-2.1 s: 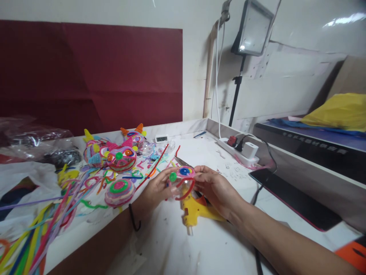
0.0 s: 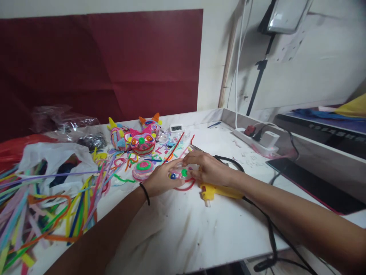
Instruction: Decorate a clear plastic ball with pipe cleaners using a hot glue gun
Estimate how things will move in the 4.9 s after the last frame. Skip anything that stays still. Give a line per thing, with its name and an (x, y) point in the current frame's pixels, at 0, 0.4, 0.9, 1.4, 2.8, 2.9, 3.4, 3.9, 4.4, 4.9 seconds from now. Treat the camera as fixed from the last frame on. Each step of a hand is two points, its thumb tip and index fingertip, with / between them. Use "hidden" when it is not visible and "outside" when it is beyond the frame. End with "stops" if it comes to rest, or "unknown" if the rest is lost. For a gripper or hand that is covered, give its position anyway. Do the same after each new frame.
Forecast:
clear plastic ball decorated with pipe cleaners: (182, 176) (182, 176) (181, 175) (182, 173) (183, 172) (182, 172) (180, 172) (179, 172) (176, 170) (174, 161)
left hand: (184, 181)/(183, 158) (184, 181)/(179, 166) (181, 180)/(181, 178) (180, 178)/(182, 178) (176, 176)/(177, 173) (176, 177)/(176, 171) (175, 180)/(176, 169) (176, 183)/(175, 169) (175, 182)/(171, 162) (170, 166)/(163, 154)
right hand: (191, 172)/(181, 170) (189, 172)/(182, 171) (190, 172)/(185, 174) (191, 172)/(188, 165) (190, 174)/(182, 163) (191, 174)/(182, 164) (189, 176)/(178, 162) (188, 175)/(174, 166) (185, 172)/(169, 158) (178, 162)/(169, 151)

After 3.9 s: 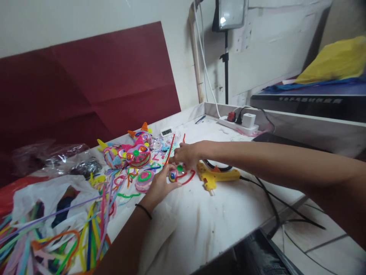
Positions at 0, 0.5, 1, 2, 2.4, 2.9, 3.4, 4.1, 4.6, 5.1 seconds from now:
clear plastic ball decorated with pipe cleaners: (180, 173) (176, 171) (172, 164) (184, 182) (183, 181) (180, 181) (178, 181) (177, 183) (179, 184) (180, 185)
left hand: (179, 184)/(175, 172) (178, 183)/(170, 166) (169, 169)/(160, 160) (169, 177)/(175, 168) (170, 178)/(176, 169) (167, 178)/(175, 168) (167, 179)/(176, 171) (166, 181)/(177, 171) (167, 188)/(177, 174) (170, 189)/(178, 175)
right hand: (188, 173)/(173, 169) (185, 171)/(167, 163) (175, 164)/(165, 156) (183, 160)/(183, 165) (190, 165)/(184, 170) (190, 178)/(177, 162) (190, 178)/(178, 167) (192, 176)/(177, 170) stops

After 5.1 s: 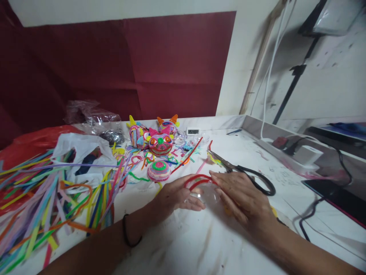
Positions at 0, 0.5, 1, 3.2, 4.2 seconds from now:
clear plastic ball decorated with pipe cleaners: (203, 192) (205, 193) (203, 194) (184, 205) (191, 197)
right hand: (223, 191)/(210, 179) (222, 191)/(210, 181) (221, 191)/(212, 181) (210, 220)/(196, 200) (200, 208)/(198, 223)

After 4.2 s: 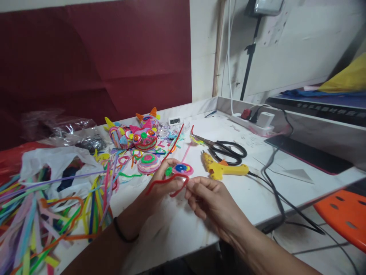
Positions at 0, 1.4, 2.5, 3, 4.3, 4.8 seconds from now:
left hand: (182, 181)/(179, 166) (187, 180)/(181, 167) (187, 179)/(182, 168) (189, 189)/(182, 166) (185, 194)/(185, 162) (180, 194)/(175, 149)
right hand: (187, 180)/(188, 193) (189, 184)/(190, 193) (188, 179)/(190, 188) (191, 178)/(192, 184) (198, 169)/(197, 176) (202, 167)/(204, 171)

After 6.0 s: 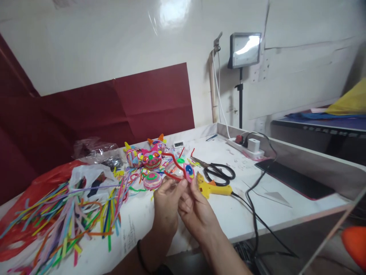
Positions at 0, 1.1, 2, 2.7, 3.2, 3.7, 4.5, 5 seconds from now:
clear plastic ball decorated with pipe cleaners: (181, 170) (171, 172) (174, 180) (175, 180) (178, 180) (180, 180) stops
yellow hot glue gun: (210, 189) (210, 189) (206, 189) (211, 179) (210, 179) (214, 179) (212, 180) (211, 179)
left hand: (187, 179)/(184, 182) (173, 178)/(171, 182) (176, 183)/(176, 188) (176, 185)/(177, 187) (178, 187)/(177, 189) (180, 191)/(179, 191) (181, 194)/(180, 194) (181, 194)/(180, 194)
right hand: (189, 176)/(185, 179) (258, 171)/(263, 184) (214, 192)/(203, 184) (212, 186)/(206, 178) (211, 180)/(205, 180) (213, 178)/(208, 175) (212, 178)/(209, 176) (211, 178)/(210, 178)

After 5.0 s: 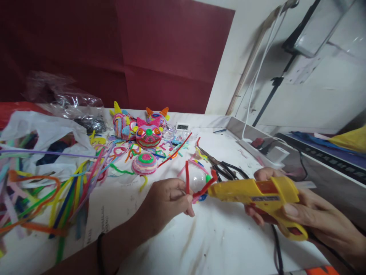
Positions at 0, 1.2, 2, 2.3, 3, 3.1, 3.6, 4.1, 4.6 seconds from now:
yellow hot glue gun: (259, 197) (262, 198) (268, 198) (269, 198) (272, 198) (273, 197) (274, 198) (275, 196) (277, 195)
right hand: (279, 204)/(251, 192) (281, 212)/(263, 188) (284, 211)/(265, 186) unknown

